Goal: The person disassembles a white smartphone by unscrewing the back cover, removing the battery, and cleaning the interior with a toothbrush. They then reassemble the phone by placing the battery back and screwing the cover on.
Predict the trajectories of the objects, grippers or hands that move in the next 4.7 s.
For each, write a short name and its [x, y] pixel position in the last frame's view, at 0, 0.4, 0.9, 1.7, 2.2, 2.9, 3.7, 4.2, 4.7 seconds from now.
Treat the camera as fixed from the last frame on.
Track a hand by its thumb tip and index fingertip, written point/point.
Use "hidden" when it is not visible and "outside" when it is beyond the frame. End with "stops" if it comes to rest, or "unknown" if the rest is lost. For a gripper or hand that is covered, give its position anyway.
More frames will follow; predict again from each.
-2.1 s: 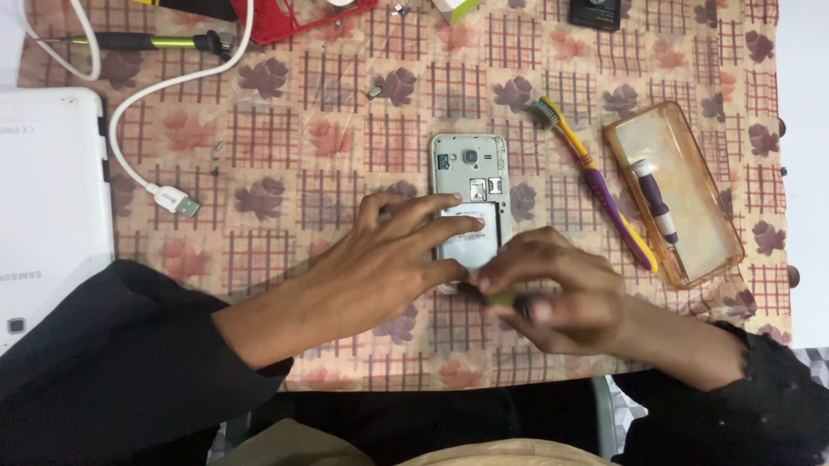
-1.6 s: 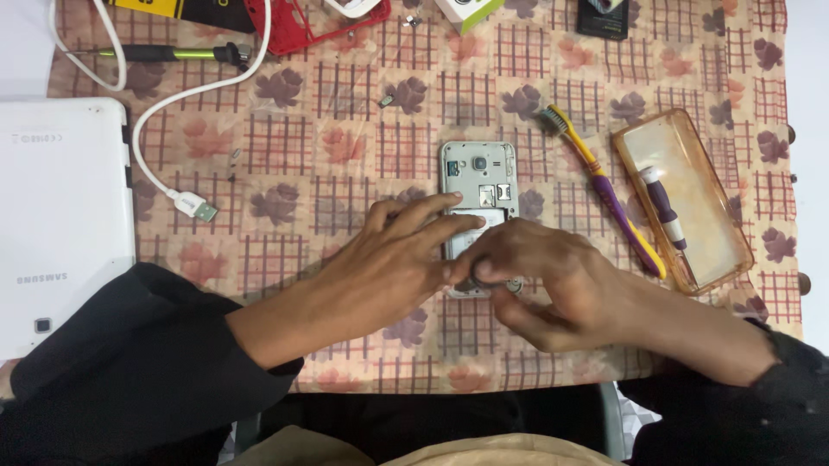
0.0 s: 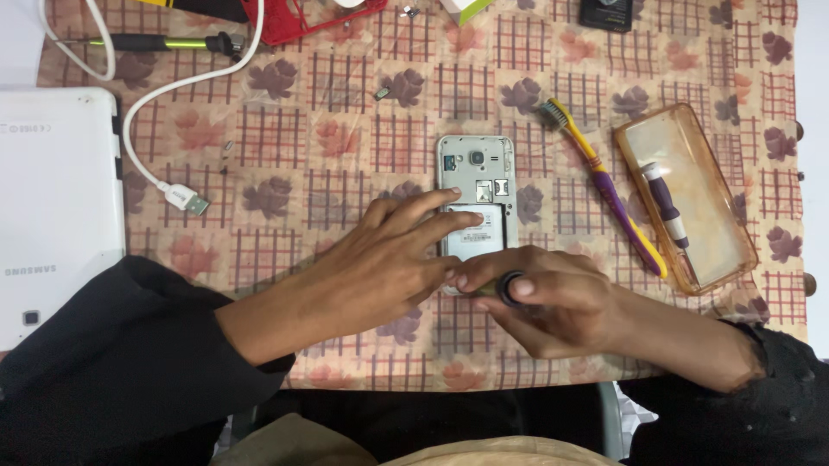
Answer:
green and black screwdriver: [495, 289] [505, 292] [561, 307] [567, 276] [563, 278] [559, 285] [563, 283] [559, 282] [571, 284]
left hand: [423, 299]/[446, 287] [417, 294]/[450, 280] [435, 276]/[438, 273] [439, 250]/[428, 233] stops
right hand: [479, 304]/[508, 283] [520, 306]/[496, 279] [633, 319]/[539, 305] [555, 296]/[595, 264] [550, 300]/[591, 265] [569, 317]/[600, 295] [582, 298]/[601, 290] [557, 310]/[582, 298] [576, 301]/[599, 292]

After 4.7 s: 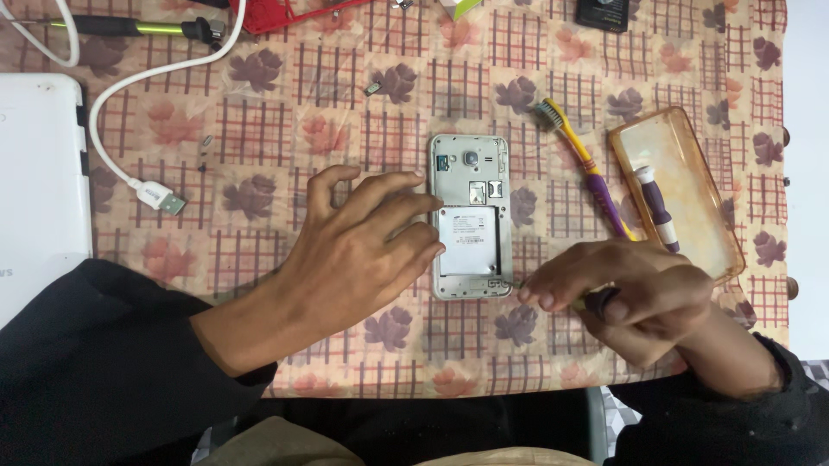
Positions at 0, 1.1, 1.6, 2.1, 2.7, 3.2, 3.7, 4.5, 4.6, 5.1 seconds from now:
smartphone body: [471, 216] [470, 217] [470, 217] [473, 216] [474, 214] [472, 229] [474, 262] [475, 278] stops
white phone back frame: [471, 205] [470, 206] [470, 205] [472, 204] [473, 204] [473, 217] [474, 251] [474, 267] stops
green and black screwdriver: [573, 296] [556, 303] [579, 304] [593, 311] [633, 224] [608, 204] [599, 209] [579, 210] [573, 200] [577, 191]
left hand: [432, 256]/[420, 240] [433, 255]/[423, 237] [432, 257]/[421, 241] [458, 313]/[455, 298] [397, 260]/[396, 219] [439, 321]/[450, 284] [446, 352]/[450, 325] [448, 371]/[457, 339] [450, 377]/[456, 337] [457, 309]/[450, 279]
right hand: [576, 313]/[603, 307] [566, 326]/[579, 311] [567, 318]/[594, 301] [680, 319]/[576, 315] [598, 232]/[712, 219] [595, 209]/[728, 207] [583, 215]/[662, 200] [560, 220]/[649, 202] [545, 216]/[641, 188] [561, 205]/[645, 182]

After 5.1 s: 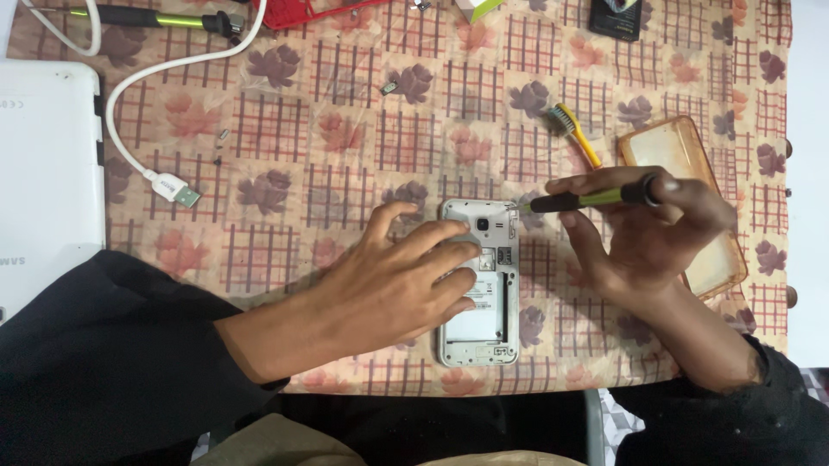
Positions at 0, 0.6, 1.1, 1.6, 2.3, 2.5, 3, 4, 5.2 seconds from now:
green and black screwdriver: [589, 198] [589, 205] [591, 205] [589, 198] [594, 203] [581, 203] [594, 207] [588, 189] [624, 279]
left hand: [464, 312]/[457, 282] [460, 309]/[451, 282] [461, 303]/[448, 275] [457, 286]/[448, 261] [457, 284]/[446, 258] [457, 285]/[445, 259] [456, 284]/[445, 258] [458, 283]/[445, 257] [460, 278]/[458, 264]
right hand: [571, 212]/[659, 191] [576, 221]/[668, 197] [576, 217]/[663, 199] [556, 210]/[647, 183] [570, 210]/[656, 191] [555, 222]/[641, 184] [569, 224]/[658, 200] [558, 198]/[654, 172] [590, 306]/[595, 271]

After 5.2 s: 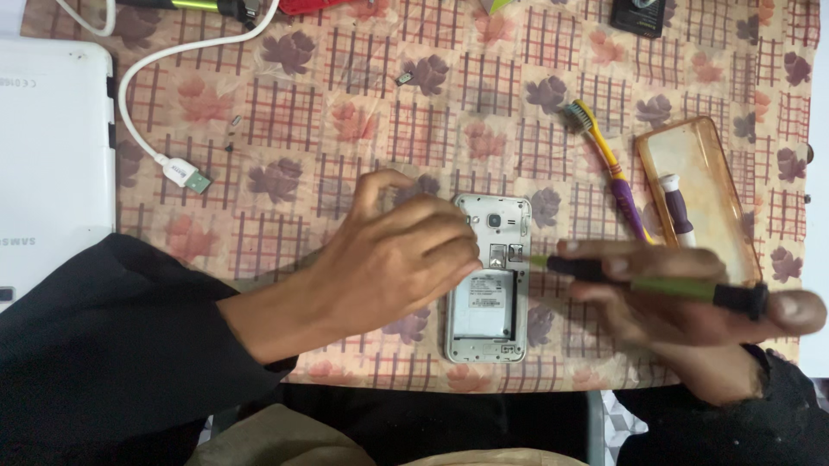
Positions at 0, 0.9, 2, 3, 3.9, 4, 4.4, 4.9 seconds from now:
smartphone body: [488, 278] [487, 279] [484, 277] [498, 282] [501, 268] stops
white phone back frame: [488, 268] [485, 270] [481, 265] [506, 289] [504, 285] [503, 286] [502, 270] [583, 221]
green and black screwdriver: [641, 281] [590, 297] [603, 197] stops
left hand: [471, 274]/[469, 259] [477, 293]/[468, 265] [420, 237]/[437, 225] [467, 292]/[468, 217] [476, 272]/[476, 153] [480, 273]/[477, 153] [465, 329]/[477, 285] [478, 293]/[492, 255]
right hand: [602, 307]/[610, 271] [636, 315]/[576, 296] [532, 255]/[564, 225] [518, 291]/[536, 228] [518, 273]/[545, 172] [521, 274]/[543, 174] [521, 260]/[546, 168] [620, 202]/[607, 143]

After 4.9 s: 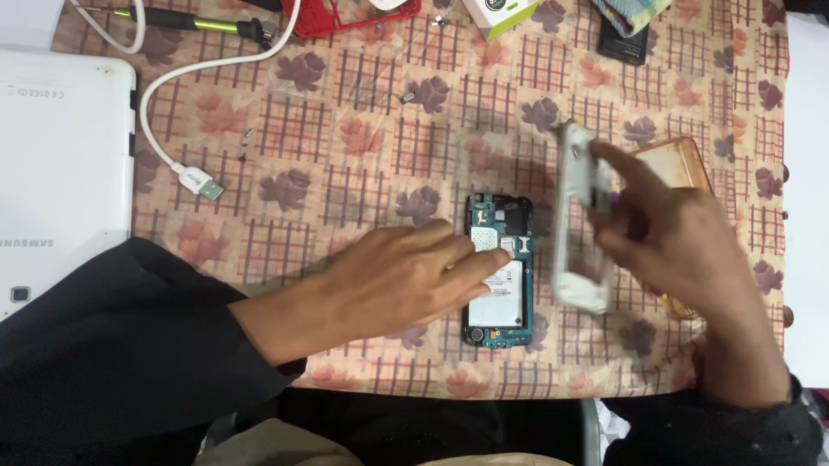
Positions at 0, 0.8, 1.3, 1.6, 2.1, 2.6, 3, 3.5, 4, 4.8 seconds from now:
smartphone body: [499, 271] [496, 265] [496, 266] [496, 253] [487, 279] [485, 281] [486, 279] stops
blue phone circuit board: [503, 236] [503, 236] [498, 233] [497, 219] [495, 243] [496, 250] [501, 248] [501, 242] [570, 256] [622, 252]
left hand: [479, 292]/[492, 254] [451, 269]/[411, 293] [451, 278]/[415, 296] [445, 276]/[425, 278] [464, 299]/[475, 228] [464, 274]/[476, 214] [464, 253]/[487, 232] [473, 280]/[485, 233] [468, 311]/[475, 237] [466, 357]/[457, 231]
right hand: [612, 205]/[598, 149] [499, 327]/[502, 312] [500, 331]/[501, 323] [507, 336]/[521, 303] [499, 352]/[503, 331] [612, 291]/[611, 273] [525, 279]/[534, 252] [520, 265]/[505, 240] [572, 280]/[575, 248] [646, 249]/[652, 223]

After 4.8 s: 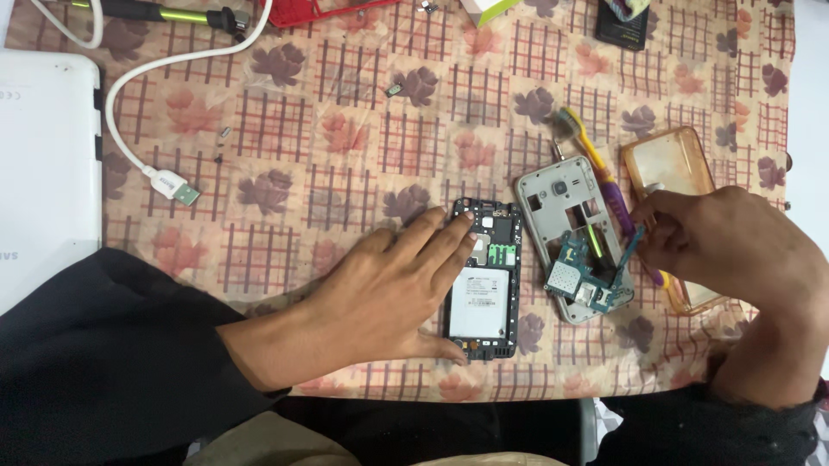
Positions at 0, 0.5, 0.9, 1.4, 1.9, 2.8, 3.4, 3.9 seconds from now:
smartphone body: [483, 278] [477, 262] [478, 262] [484, 243] [483, 244] [473, 239] stops
white phone back frame: [571, 237] [571, 237] [621, 210] [631, 213] stops
yellow and purple toothbrush: [613, 194] [584, 201] [587, 173] [565, 210] [598, 208] [592, 223] [595, 290] [567, 305]
left hand: [461, 363]/[451, 233] [458, 341]/[441, 222] [456, 340]/[442, 226] [448, 321]/[438, 274] [450, 323]/[441, 273] [446, 316]/[439, 271] [447, 321]/[440, 271] [411, 287]/[443, 270]
right hand: [646, 247]/[652, 221] [603, 253]/[594, 235] [590, 239]/[602, 215] [657, 237]/[612, 226] [681, 244]/[651, 262] [678, 247]/[647, 240] [682, 278]/[621, 279] [651, 294]/[608, 297]

